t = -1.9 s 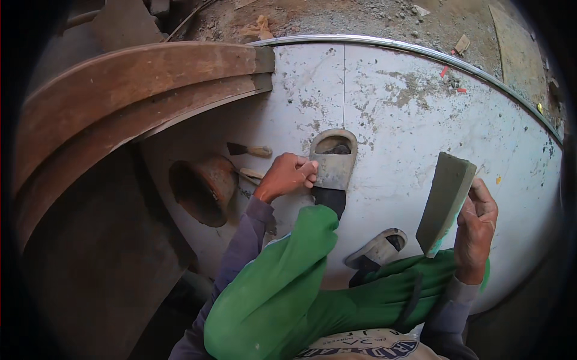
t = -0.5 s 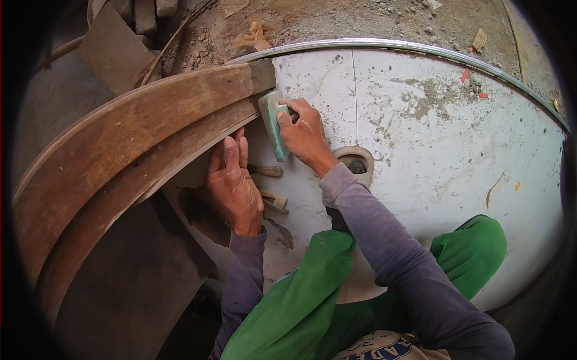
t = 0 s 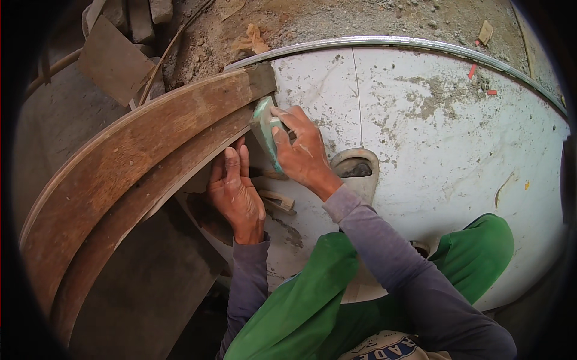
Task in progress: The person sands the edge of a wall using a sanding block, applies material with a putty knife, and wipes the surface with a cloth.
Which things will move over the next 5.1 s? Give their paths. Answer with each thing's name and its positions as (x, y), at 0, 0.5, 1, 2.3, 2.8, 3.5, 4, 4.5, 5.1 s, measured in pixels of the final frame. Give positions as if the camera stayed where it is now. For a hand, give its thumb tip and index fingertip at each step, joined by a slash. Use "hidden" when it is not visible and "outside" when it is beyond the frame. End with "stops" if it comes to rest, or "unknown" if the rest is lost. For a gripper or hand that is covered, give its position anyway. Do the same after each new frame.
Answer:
green sponge float (sanding block): (266, 131) (273, 123) (265, 130) (262, 137) (271, 130) (248, 145) (274, 158) (278, 134) (253, 157)
right hand: (282, 127)/(278, 111) (282, 119)/(282, 105) (278, 133)/(274, 117) (273, 132)/(269, 116) (277, 123)/(275, 110) (265, 136)/(260, 119) (285, 147)/(280, 132) (283, 122)/(283, 108) (268, 140)/(263, 125)

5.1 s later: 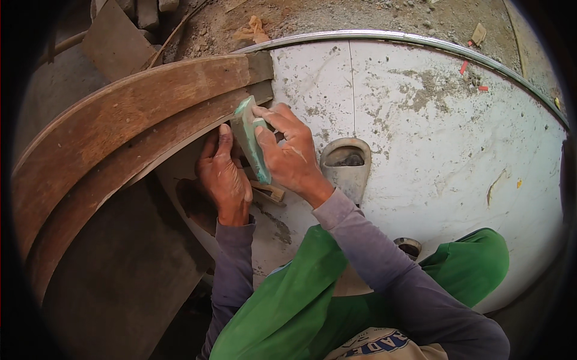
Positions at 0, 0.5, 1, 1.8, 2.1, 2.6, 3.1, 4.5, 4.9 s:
green sponge float (sanding block): (250, 138) (325, 79) (535, 134) (546, 165) (544, 164) (543, 161) (544, 162) (522, 169) (519, 164)
long narrow tile strip: (188, 140) (197, 127) (189, 117) (150, 149) (177, 135) (203, 109) (209, 104) (227, 154) (219, 165)
left hand: (224, 128)/(223, 116) (239, 117)/(235, 110) (242, 102)/(238, 111) (192, 136)/(183, 140) (229, 122)/(217, 130) (244, 104)/(231, 119) (243, 99)/(232, 118) (262, 147)/(250, 129) (239, 152)/(232, 131)
right hand: (266, 121)/(262, 106) (331, 60)/(321, 43) (562, 150)/(551, 116) (564, 189)/(562, 161) (563, 187)/(560, 156) (564, 183)/(561, 152) (565, 184)/(561, 154) (546, 191)/(549, 159) (544, 187)/(547, 155)

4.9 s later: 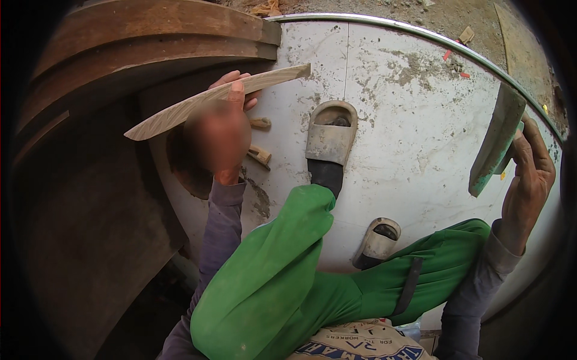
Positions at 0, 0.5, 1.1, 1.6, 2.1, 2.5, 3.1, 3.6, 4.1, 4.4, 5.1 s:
green sponge float (sanding block): (498, 139) (500, 142) (421, 121) (432, 137) stops
long narrow tile strip: (218, 94) (219, 93) (218, 69) (198, 71) (212, 58) (209, 64) (209, 56) (205, 57) (210, 57) (206, 54) (206, 47)
left hand: (239, 83)/(236, 70) (246, 86)/(243, 82) (241, 69)/(237, 64) (225, 69)/(221, 64) (236, 57)/(233, 59) (229, 58)/(228, 64) (222, 55)/(221, 63) (217, 52)/(220, 66) (209, 55)/(209, 72) (210, 55)/(206, 69) (207, 63)/(193, 53)
right hand: (520, 135)/(521, 116) (523, 138)/(524, 118) (435, 110)/(422, 101) (383, 86)/(377, 84) (265, 77)/(270, 55) (257, 69)/(259, 46) (257, 70)/(258, 42) (258, 70)/(259, 46) (254, 76)/(255, 56) (279, 78)/(278, 69) (451, 112)/(459, 105)

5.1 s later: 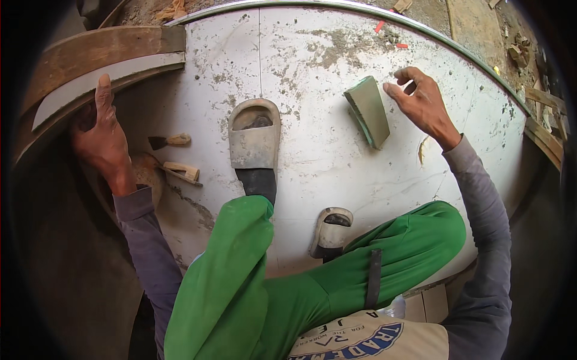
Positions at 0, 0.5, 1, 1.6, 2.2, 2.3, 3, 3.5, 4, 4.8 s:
green sponge float (sanding block): (368, 112) (338, 112) (231, 53) (195, 74) (189, 73) (185, 73) (179, 84) (180, 69) (182, 55) (180, 80)
long narrow tile strip: (104, 78) (103, 76) (101, 79) (98, 85) (99, 85) (99, 85) (98, 91) (98, 87) (103, 84) (103, 87)
left hand: (108, 97)/(93, 89) (112, 77)/(97, 85) (111, 78)/(98, 96) (114, 83)/(89, 91) (116, 83)/(91, 91) (116, 83)/(92, 91) (108, 87)/(92, 93) (108, 87)/(96, 92) (113, 85)/(97, 92) (113, 84)/(98, 92)
right hand: (386, 87)/(395, 78) (346, 122)/(347, 100) (248, 39)/(232, 47) (200, 66)/(205, 51) (195, 70)/(196, 54) (194, 68)/(195, 53) (190, 76)/(189, 60) (191, 59)/(190, 47) (191, 47)/(193, 38) (189, 70)/(192, 55)

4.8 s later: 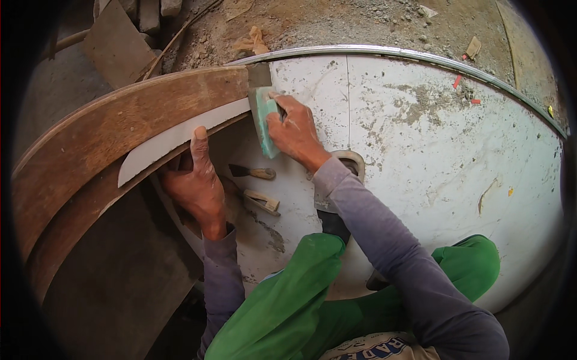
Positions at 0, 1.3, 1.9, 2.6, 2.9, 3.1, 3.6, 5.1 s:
green sponge float (sanding block): (264, 121) (268, 125) (266, 104) (412, 49) (407, 164) (425, 268) (429, 270) (419, 203)
long narrow tile strip: (188, 130) (187, 135) (184, 134) (175, 172) (178, 172) (180, 160) (211, 183) (211, 183)
left hand: (200, 131)/(179, 130) (196, 139)/(177, 138) (202, 128)/(174, 128) (199, 123)/(179, 122) (193, 125)/(180, 129) (201, 116)/(183, 135) (271, 159)/(258, 154) (417, 357)/(437, 322)
right hand: (274, 113)/(275, 96) (278, 116)/(275, 97) (276, 95)/(275, 79) (415, 30)/(415, 22) (405, 154)/(409, 145) (434, 270)/(429, 251) (437, 266)/(441, 253) (427, 193)/(429, 178)

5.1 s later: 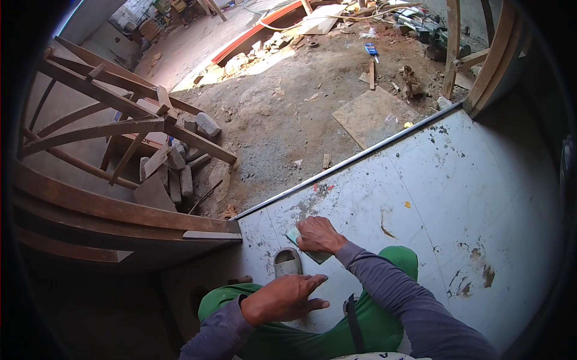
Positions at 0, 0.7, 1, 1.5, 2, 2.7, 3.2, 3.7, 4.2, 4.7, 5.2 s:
green sponge float (sanding block): (307, 245) (308, 241) (308, 236) (310, 235) (316, 236) (299, 242) (300, 241) (300, 242) (300, 242) (302, 243) (294, 248)
left hand: (326, 304)/(324, 277) (318, 297)/(317, 272) (317, 297)/(314, 274) (185, 138)/(148, 124) (218, 195)/(197, 152) (274, 252)/(270, 227) (278, 253)/(273, 227) (280, 258)/(274, 231) (279, 264)/(277, 234) (287, 271)/(286, 244) (218, 254)/(218, 247)
right hand: (303, 236)/(307, 232) (304, 235)/(307, 232) (301, 230)/(305, 226) (303, 229)/(308, 226) (310, 229)/(314, 225) (293, 236)/(296, 232) (293, 235)/(297, 231) (294, 236)/(297, 233) (294, 237)/(298, 233) (296, 237)/(301, 234) (302, 245)/(292, 234)

